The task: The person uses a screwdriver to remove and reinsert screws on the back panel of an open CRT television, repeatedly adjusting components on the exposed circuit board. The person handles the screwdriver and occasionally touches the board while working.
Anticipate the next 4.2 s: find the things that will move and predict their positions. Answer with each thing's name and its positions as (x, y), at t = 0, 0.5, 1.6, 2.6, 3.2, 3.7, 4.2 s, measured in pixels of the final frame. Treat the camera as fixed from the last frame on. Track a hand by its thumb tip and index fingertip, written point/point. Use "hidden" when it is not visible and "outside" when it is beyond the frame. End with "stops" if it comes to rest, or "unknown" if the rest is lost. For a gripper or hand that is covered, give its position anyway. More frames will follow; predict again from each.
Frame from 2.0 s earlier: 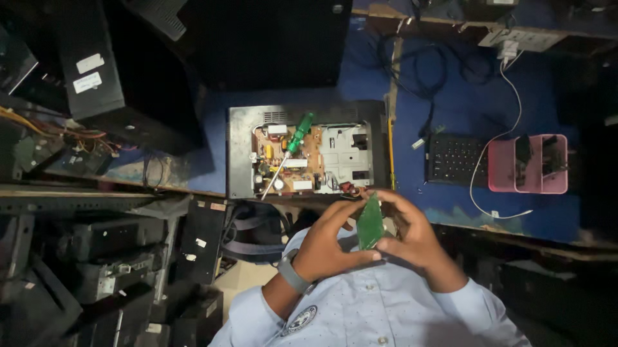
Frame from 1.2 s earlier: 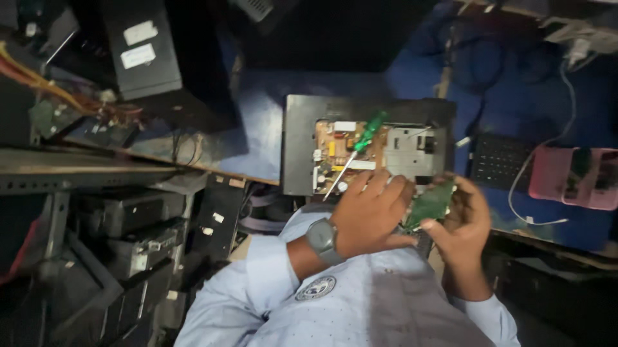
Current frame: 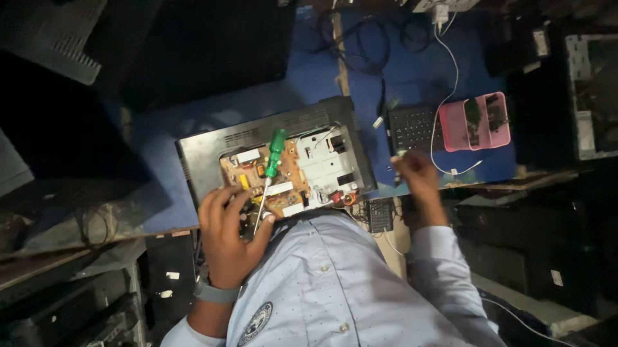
small green circuit board: (398, 160) (405, 132) (417, 125) (417, 125) (417, 125) (417, 125) hidden
green-handled screwdriver: (269, 178) (269, 178) (269, 178) (288, 191) (424, 181) (396, 158) (370, 138)
left hand: (269, 218)/(247, 192) (270, 215)/(248, 189) (269, 202)/(260, 197) (278, 209)/(274, 200) (340, 163)/(340, 139) (323, 151)/(328, 142) (320, 149)/(326, 139)
right hand: (394, 161)/(398, 156) (387, 137)/(400, 135) (375, 147)/(370, 142) (380, 149)/(381, 136) (453, 179)/(468, 167) (406, 162)/(433, 139) (365, 140)/(378, 117)

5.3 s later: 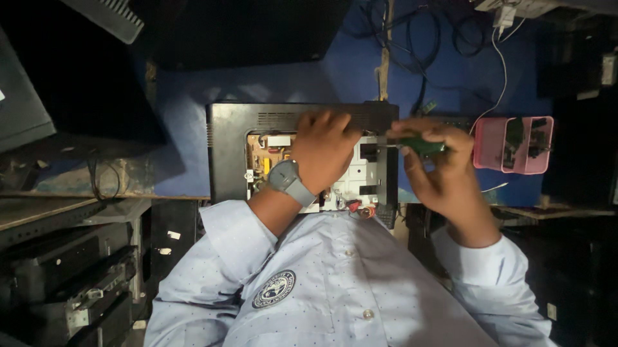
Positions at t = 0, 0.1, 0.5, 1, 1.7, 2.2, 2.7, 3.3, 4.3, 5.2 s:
green-handled screwdriver: (406, 146) (408, 147) (407, 147) (393, 145) (400, 142) (412, 139) (400, 138) (394, 130) (413, 129) (403, 135)
left hand: (348, 146)/(356, 134) (349, 145)/(353, 136) (347, 145)/(354, 133) (348, 144)/(353, 135) (405, 158)/(411, 135) (414, 152)/(409, 136) (409, 157)/(411, 134) (402, 147)/(407, 129) (412, 150)/(409, 122) (392, 145)/(402, 130)
right hand: (406, 151)/(430, 133) (406, 155)/(430, 140) (415, 140)/(437, 136) (452, 141)/(428, 154) (411, 142)/(398, 118) (410, 152)/(439, 142) (440, 172)/(411, 147) (433, 154)/(409, 130) (417, 148)/(436, 126) (414, 153)/(419, 127)

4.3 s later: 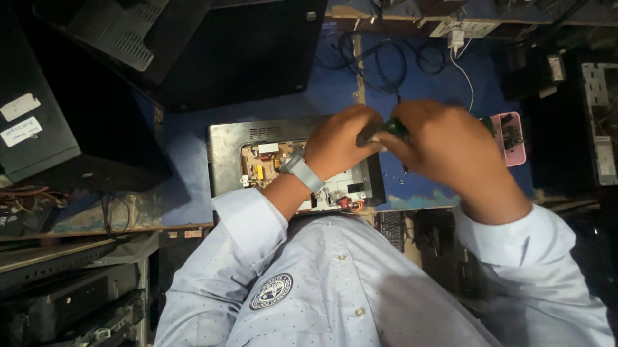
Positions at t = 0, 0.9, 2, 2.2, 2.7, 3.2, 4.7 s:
green-handled screwdriver: (382, 132) (373, 137) (244, 185) (245, 188) (244, 188) (245, 188) (368, 124)
left hand: (384, 150)/(378, 127) (368, 148)/(374, 135) (264, 185)/(250, 177) (264, 186)/(251, 179) (262, 187)/(249, 180) (265, 188)/(251, 180) (368, 148)/(367, 129)
right hand: (385, 144)/(397, 124) (381, 146)/(380, 123) (357, 156)/(358, 156) (357, 158)/(359, 158) (357, 161)/(356, 157) (351, 158)/(353, 156) (357, 138)/(360, 104)

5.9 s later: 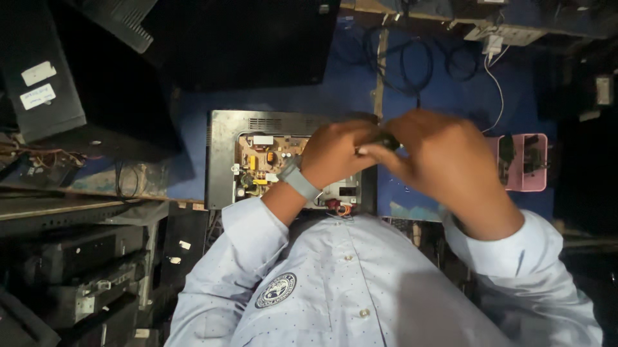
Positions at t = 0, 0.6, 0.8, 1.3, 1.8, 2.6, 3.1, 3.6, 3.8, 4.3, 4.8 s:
green-handled screwdriver: (382, 142) (367, 145) (370, 142) (381, 141) (389, 142) (459, 176) (469, 177) (456, 180) (451, 185) (446, 188) (448, 188)
left hand: (381, 154)/(380, 136) (378, 155)/(377, 136) (378, 156)/(376, 133) (344, 155)/(355, 145) (351, 157)/(353, 143) (336, 197)/(329, 196) (312, 202)/(305, 201) (308, 194)/(308, 182) (308, 193)/(313, 181) (320, 192)/(330, 174) (326, 189)/(323, 179)
right hand: (376, 151)/(382, 127) (380, 152)/(371, 123) (374, 156)/(373, 122) (394, 154)/(381, 124) (399, 153)/(396, 119) (501, 175)/(528, 158) (505, 174)/(507, 173) (491, 172)/(478, 170) (487, 171)/(472, 173) (485, 169)/(467, 170) (488, 167)/(472, 168)

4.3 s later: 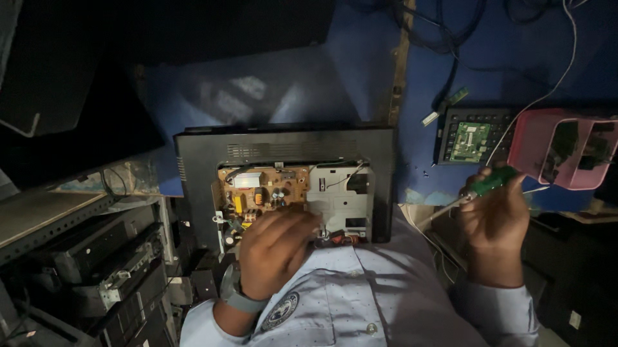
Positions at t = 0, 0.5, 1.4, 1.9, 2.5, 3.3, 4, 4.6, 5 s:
green-handled screwdriver: (469, 196) (471, 195) (465, 174) (458, 196) (430, 263) (419, 302) (451, 298) (458, 306) (400, 288)
left hand: (307, 234)/(316, 218) (313, 231)/(309, 223) (312, 227)/(309, 219) (305, 230)/(305, 221) (352, 258)/(341, 237) (380, 291)/(379, 280) (333, 292)/(342, 287) (290, 274)/(296, 263) (294, 265)/(306, 251)
right hand: (525, 176)/(501, 176) (531, 173)/(508, 174) (504, 147)/(476, 150) (508, 175)/(489, 164) (418, 264)/(424, 252) (387, 295)/(391, 285) (491, 330)/(465, 280) outside/(482, 310) (450, 325)/(427, 285)

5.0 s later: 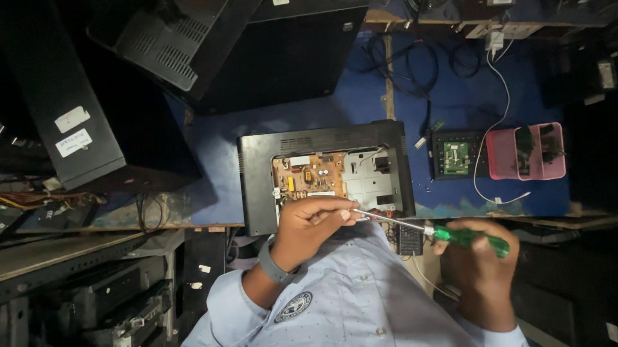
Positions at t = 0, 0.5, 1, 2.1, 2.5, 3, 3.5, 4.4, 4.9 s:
green-handled screwdriver: (433, 231) (422, 237) (411, 236) (393, 254) (400, 251) (406, 245) (480, 206) (417, 164) (411, 164)
left hand: (344, 215)/(353, 204) (338, 217)/(347, 210) (336, 216)/(341, 208) (346, 242)/(354, 231) (353, 238)/(362, 228) (365, 234)/(375, 219) (337, 201)/(338, 185) (333, 200)/(333, 188) (332, 198)/(333, 189)
right hand: (479, 242)/(454, 228) (437, 257)/(437, 236) (434, 251)/(431, 232) (395, 265)/(401, 247) (402, 260)/(407, 243) (411, 255)/(414, 237) (490, 221)/(496, 198) (451, 175)/(431, 163) (444, 173)/(422, 161)

